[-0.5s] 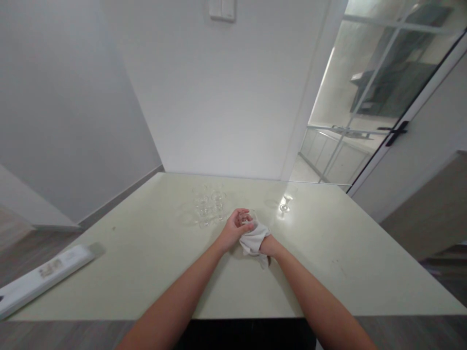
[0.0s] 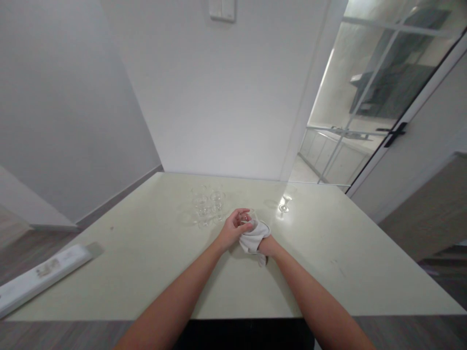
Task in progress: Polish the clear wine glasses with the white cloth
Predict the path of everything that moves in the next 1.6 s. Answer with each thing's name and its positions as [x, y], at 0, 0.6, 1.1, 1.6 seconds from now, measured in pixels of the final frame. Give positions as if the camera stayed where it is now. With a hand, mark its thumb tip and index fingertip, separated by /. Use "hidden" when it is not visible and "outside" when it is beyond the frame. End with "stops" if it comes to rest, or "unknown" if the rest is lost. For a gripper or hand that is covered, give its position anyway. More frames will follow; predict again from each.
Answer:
white cloth: [254, 239] [257, 231] stops
left hand: [252, 225]/[249, 212] [245, 214]/[243, 207] [248, 222]/[241, 200] [250, 233]/[239, 208]
right hand: [238, 236]/[238, 226] [248, 223]/[246, 225] [255, 214]/[247, 219] [256, 214]/[247, 217]

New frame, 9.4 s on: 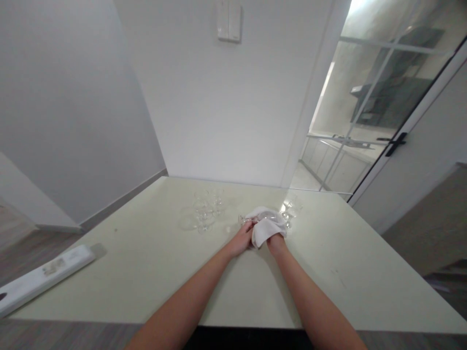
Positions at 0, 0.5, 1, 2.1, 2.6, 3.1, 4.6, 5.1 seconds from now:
white cloth: [266, 228] [269, 228] [264, 232] [262, 239] [258, 235] [255, 236] [253, 242] [253, 242]
clear wine glass: [261, 218] [262, 220] [258, 225] [255, 227] [254, 223] [248, 225] [247, 234] [248, 234]
left hand: [263, 227]/[263, 227] [255, 226]/[249, 219] [239, 212]/[239, 225] [249, 222]/[249, 221] [244, 215]/[244, 219] [242, 212]/[243, 220] [239, 213]/[237, 225] [240, 213]/[238, 225]
right hand: [264, 221]/[262, 221] [270, 219]/[269, 219] [257, 230]/[261, 221] [265, 223]/[262, 223] [258, 226]/[256, 221] [254, 230]/[254, 222] [250, 240]/[248, 236] [248, 243]/[246, 237]

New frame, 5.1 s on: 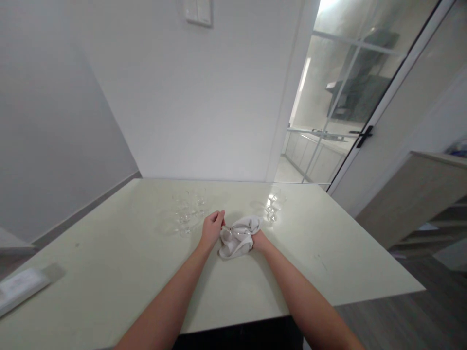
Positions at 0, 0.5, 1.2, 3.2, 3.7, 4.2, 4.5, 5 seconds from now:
white cloth: [239, 239] [240, 239] [239, 238] [240, 240] [245, 232] [246, 227] [249, 225] [247, 231]
clear wine glass: [234, 232] [235, 232] [233, 231] [236, 232] [240, 224] [240, 222] [243, 220] [254, 216]
left hand: [225, 212]/[223, 224] [224, 211]/[223, 223] [224, 211]/[224, 223] [226, 212]/[225, 223] [230, 213]/[227, 219] [231, 213]/[229, 221] [239, 219]/[228, 224] [239, 217]/[236, 224]
right hand: [235, 241]/[233, 235] [235, 240]/[233, 234] [236, 241]/[232, 233] [238, 244]/[237, 236] [246, 223]/[244, 215] [256, 215]/[246, 214] [266, 208]/[252, 210] unknown

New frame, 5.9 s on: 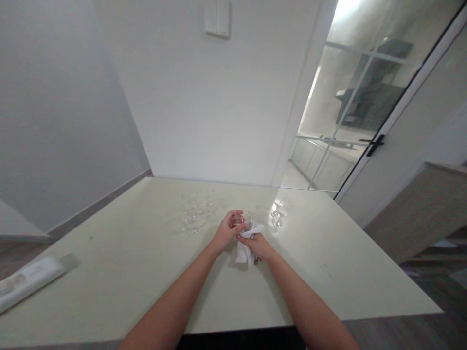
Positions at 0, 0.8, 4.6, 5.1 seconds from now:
clear wine glass: [246, 225] [247, 227] [282, 230] [282, 230]
left hand: [245, 225]/[243, 214] [247, 228]/[247, 217] [293, 256]/[284, 242] [232, 210]/[229, 207]

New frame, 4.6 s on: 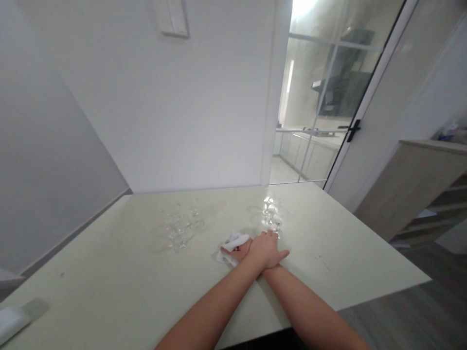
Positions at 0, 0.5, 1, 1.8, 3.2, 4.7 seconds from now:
white cloth: hidden [238, 250] [238, 246] [238, 237] [243, 239] [243, 241]
clear wine glass: [195, 216] [195, 216] [195, 216] [214, 220] [236, 228] [235, 228]
left hand: [288, 253]/[278, 240] [219, 217]/[216, 214] [210, 217]/[194, 219] [228, 221]/[217, 211] [227, 222]/[228, 225] [228, 223]/[230, 227]

